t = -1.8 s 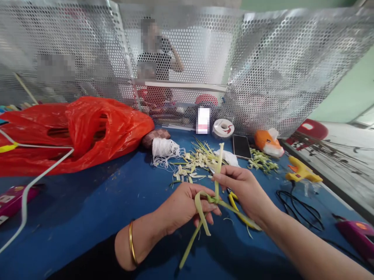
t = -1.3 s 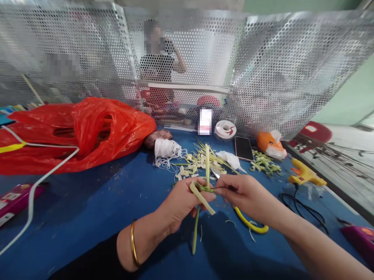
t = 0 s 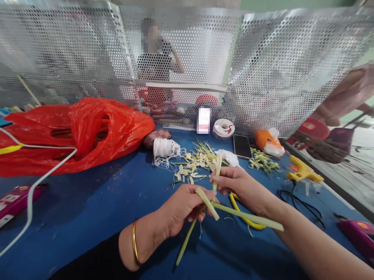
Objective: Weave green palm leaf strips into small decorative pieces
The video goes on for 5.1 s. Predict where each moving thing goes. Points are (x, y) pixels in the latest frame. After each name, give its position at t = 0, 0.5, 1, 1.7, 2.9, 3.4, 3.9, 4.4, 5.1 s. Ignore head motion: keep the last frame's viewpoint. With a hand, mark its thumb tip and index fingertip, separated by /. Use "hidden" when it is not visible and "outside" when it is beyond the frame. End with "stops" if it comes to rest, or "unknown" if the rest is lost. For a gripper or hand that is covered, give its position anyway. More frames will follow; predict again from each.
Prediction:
woven green palm leaf strips: (210, 203) (211, 207) (208, 205) (211, 214) (213, 217) (213, 201) (209, 197) (210, 197) (200, 177)
left hand: (216, 192)/(216, 205) (220, 206)/(216, 213) (223, 209)/(215, 213) (230, 226)/(222, 227) (226, 223)/(224, 227) (217, 192)/(220, 203) (214, 190)/(215, 199) (217, 193)/(217, 199) (209, 182)/(208, 182)
right hand: (210, 178)/(214, 186) (210, 174)/(213, 184) (208, 195)/(197, 195) (207, 195)/(207, 202) (205, 194)/(208, 197) (219, 167)/(221, 172) (208, 182)/(213, 189) (208, 177)/(214, 185) (198, 194)/(203, 206)

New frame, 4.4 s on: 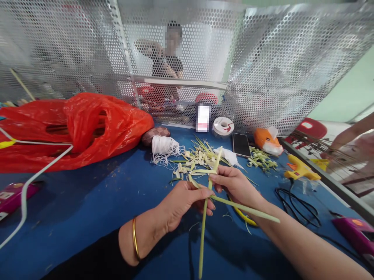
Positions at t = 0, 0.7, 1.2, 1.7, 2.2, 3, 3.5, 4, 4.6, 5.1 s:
woven green palm leaf strips: (209, 194) (199, 175) (199, 176) (201, 183) (201, 182) (208, 193) (209, 191) (201, 184) (206, 189) (205, 187)
left hand: (216, 191)/(216, 197) (208, 180)/(207, 179) (207, 180)/(203, 177) (210, 183)/(202, 189) (204, 175)/(205, 183) (216, 194)/(213, 204) (213, 188)/(215, 196) (209, 184)/(208, 191) (211, 184)/(211, 192) (208, 183)/(211, 188)
right hand: (207, 175)/(213, 183) (197, 192)/(202, 203) (209, 170)/(208, 179) (216, 170)/(210, 178) (222, 159)/(216, 163) (208, 179)/(209, 186) (209, 173)/(209, 183) (209, 186)/(218, 199) (208, 171)/(210, 183) (212, 171)/(208, 174)

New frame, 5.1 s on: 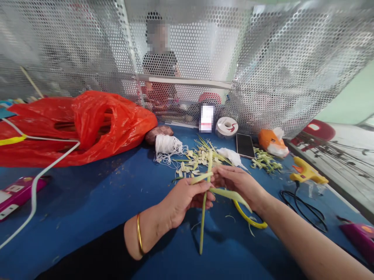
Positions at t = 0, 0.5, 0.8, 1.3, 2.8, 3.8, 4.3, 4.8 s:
woven green palm leaf strips: (208, 187) (206, 184) (204, 182) (204, 185) (202, 176) (217, 207) (217, 205) (197, 171)
left hand: (211, 183)/(214, 188) (207, 183)/(211, 184) (206, 180)/(209, 182) (207, 182)/(209, 183) (206, 170)/(204, 172) (226, 210)/(226, 221) (226, 205)/(224, 214) (196, 168)/(199, 165)
right hand: (215, 171)/(211, 174) (207, 183)/(216, 195) (209, 180)/(212, 190) (206, 181)/(211, 189) (204, 180)/(204, 188) (207, 188)/(215, 196) (210, 179)/(215, 191) (212, 178)/(211, 183)

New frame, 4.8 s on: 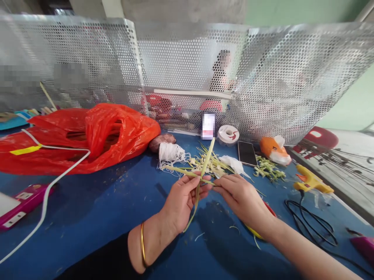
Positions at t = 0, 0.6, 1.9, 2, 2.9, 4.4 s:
woven green palm leaf strips: (200, 179) (212, 203) (202, 195) (203, 196) (210, 201) (208, 198)
left hand: (200, 177)/(203, 174) (224, 209)/(224, 221) (206, 183)/(210, 188) (209, 185)/(212, 190) (212, 190)/(219, 196) (218, 197)/(219, 201)
right hand: (216, 187)/(215, 192) (213, 199)/(212, 190) (203, 219)/(191, 214) (201, 222)/(194, 222) (210, 189)/(212, 195) (216, 191)/(218, 191)

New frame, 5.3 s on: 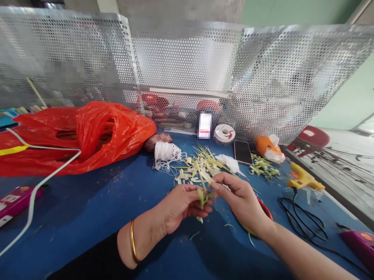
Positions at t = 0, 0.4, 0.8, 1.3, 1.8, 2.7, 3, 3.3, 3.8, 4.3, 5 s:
woven green palm leaf strips: (203, 197) (203, 197) (205, 198) (204, 195) (203, 197) (202, 189) (201, 189) (203, 193) (208, 196) (200, 186) (196, 179)
left hand: (211, 194)/(213, 198) (210, 195)/(212, 197) (208, 197)/(215, 198) (207, 199)/(215, 199) (209, 197)/(213, 204) (199, 186)/(210, 190) (200, 186)/(210, 191) (206, 188)/(211, 197) (208, 192)/(217, 200) (201, 184)/(208, 185) (195, 177)/(203, 175)
right hand: (211, 184)/(210, 190) (219, 191)/(223, 201) (223, 194)/(226, 203) (213, 190)/(212, 194) (210, 194)/(209, 196) (209, 184)/(210, 188) (206, 187)/(208, 187) (211, 195)/(210, 198) (208, 182)/(215, 193) (213, 173)/(214, 182) (199, 201)/(204, 218)

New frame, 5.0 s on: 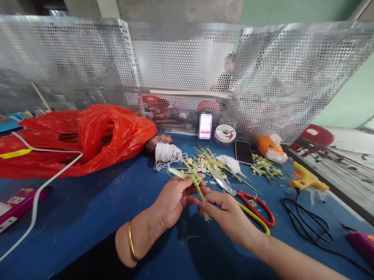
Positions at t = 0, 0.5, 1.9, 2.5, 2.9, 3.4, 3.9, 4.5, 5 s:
woven green palm leaf strips: (196, 180) (192, 179) (198, 187) (206, 200) (207, 204) (218, 226) (225, 235) (209, 203) (209, 207)
left hand: (195, 178)/(203, 176) (189, 174)/(198, 174) (207, 190)/(205, 190) (214, 194)/(215, 205) (215, 200)/(217, 210) (226, 217)/(229, 232) (235, 243)/(237, 261) (212, 190)/(217, 209) (215, 202)/(213, 214)
right hand: (199, 202)/(205, 220) (196, 214)/(207, 234) (217, 186)/(220, 194) (208, 184)/(212, 194) (209, 179)/(215, 194) (203, 199)/(205, 207) (203, 199)/(209, 204) (216, 195)/(214, 200) (215, 187)/(215, 195)

